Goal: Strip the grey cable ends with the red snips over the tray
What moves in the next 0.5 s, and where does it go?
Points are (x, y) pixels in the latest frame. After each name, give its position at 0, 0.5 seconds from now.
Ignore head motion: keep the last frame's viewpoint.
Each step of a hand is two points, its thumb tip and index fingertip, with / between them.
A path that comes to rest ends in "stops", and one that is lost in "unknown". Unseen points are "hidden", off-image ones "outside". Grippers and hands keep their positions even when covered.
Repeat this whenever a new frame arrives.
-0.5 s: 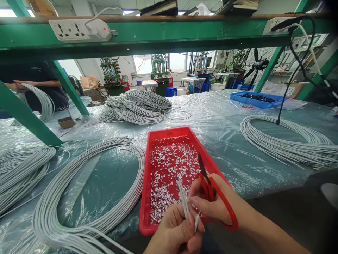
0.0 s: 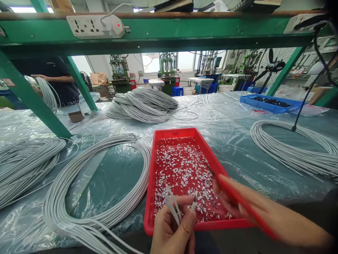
red-handled snips: (232, 192) (222, 219)
left hand: (196, 208)/(191, 199) (195, 209)/(193, 207)
right hand: (226, 193)/(207, 181) (205, 210)/(193, 181)

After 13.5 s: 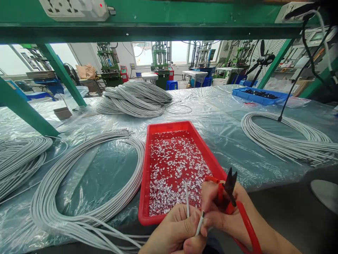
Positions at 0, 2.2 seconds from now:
red-handled snips: (232, 201) (235, 215)
left hand: (199, 214)/(202, 234) (195, 204)/(206, 228)
right hand: (197, 225)/(206, 217) (200, 204)/(202, 214)

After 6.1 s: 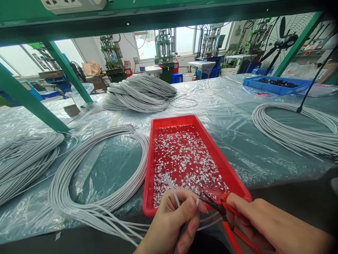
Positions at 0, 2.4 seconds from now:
bunch of grey cables: (185, 210) (198, 202)
left hand: (192, 194)/(204, 213) (211, 193)/(206, 201)

